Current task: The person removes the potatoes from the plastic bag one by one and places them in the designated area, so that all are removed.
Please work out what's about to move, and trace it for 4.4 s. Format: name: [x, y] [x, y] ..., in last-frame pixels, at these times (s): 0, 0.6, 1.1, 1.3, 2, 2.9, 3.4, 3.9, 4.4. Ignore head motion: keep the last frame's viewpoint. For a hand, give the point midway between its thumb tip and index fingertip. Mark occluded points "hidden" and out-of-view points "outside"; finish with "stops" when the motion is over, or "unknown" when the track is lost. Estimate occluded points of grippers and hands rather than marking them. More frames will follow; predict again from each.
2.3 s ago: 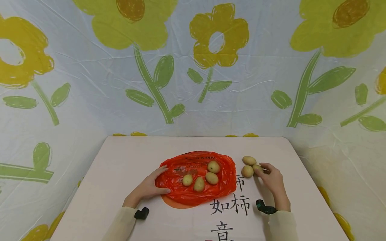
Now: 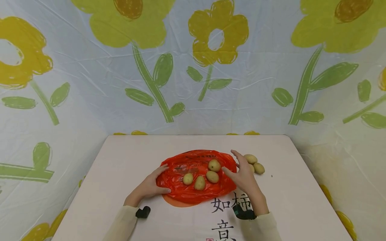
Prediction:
right hand: [228, 160] [225, 158] [218, 160] [216, 161] [204, 170] [196, 180] [196, 184] stops

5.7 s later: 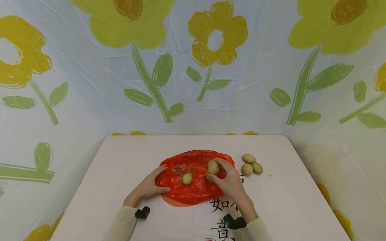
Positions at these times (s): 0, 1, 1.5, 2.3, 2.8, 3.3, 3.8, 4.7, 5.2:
pear-shaped yellow potato: [213, 167] [235, 162] [241, 165] [249, 174] [253, 179] stops
right hand: [213, 169] [235, 163] [242, 165] [250, 173] [254, 177] [254, 179] [254, 179] [253, 179] [256, 175]

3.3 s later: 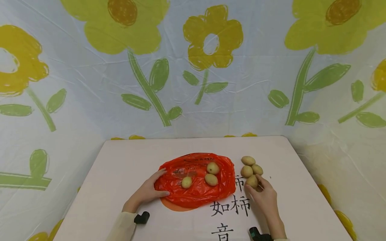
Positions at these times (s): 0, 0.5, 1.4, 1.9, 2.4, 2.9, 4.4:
right hand: [254, 181] [253, 181] [253, 181] [255, 177] [253, 171] [237, 164] [189, 171]

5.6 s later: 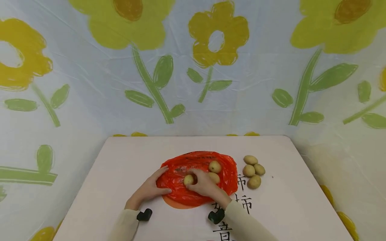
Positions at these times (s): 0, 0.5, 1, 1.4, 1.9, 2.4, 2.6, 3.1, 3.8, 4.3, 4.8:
small round yellow potato: [189, 180] [189, 180] [190, 181] [192, 180] [193, 177] [199, 175] [202, 176] [205, 177] [219, 174] [238, 172] [259, 173]
right hand: [187, 181] [186, 183] [187, 182] [190, 182] [191, 179] [198, 176] [201, 177] [204, 178] [220, 176] [238, 172] [260, 174]

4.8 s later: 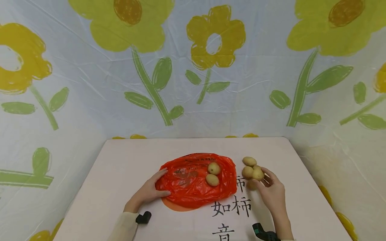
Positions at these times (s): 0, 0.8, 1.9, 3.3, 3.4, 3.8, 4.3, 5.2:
small round yellow potato: [258, 174] [270, 181] [265, 180] stops
right hand: [259, 175] [272, 182] [268, 180] [270, 182] [271, 183] [276, 177] [265, 166] [220, 171]

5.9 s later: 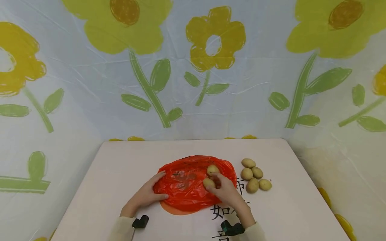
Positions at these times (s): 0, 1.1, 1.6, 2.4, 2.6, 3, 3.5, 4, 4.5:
oval yellow potato: [209, 184] [202, 192] [203, 190] [217, 178] [220, 176] [227, 174] [241, 169] [254, 167] [266, 166]
right hand: [208, 181] [200, 192] [201, 191] [217, 179] [220, 178] [227, 176] [241, 169] [255, 167] [268, 165]

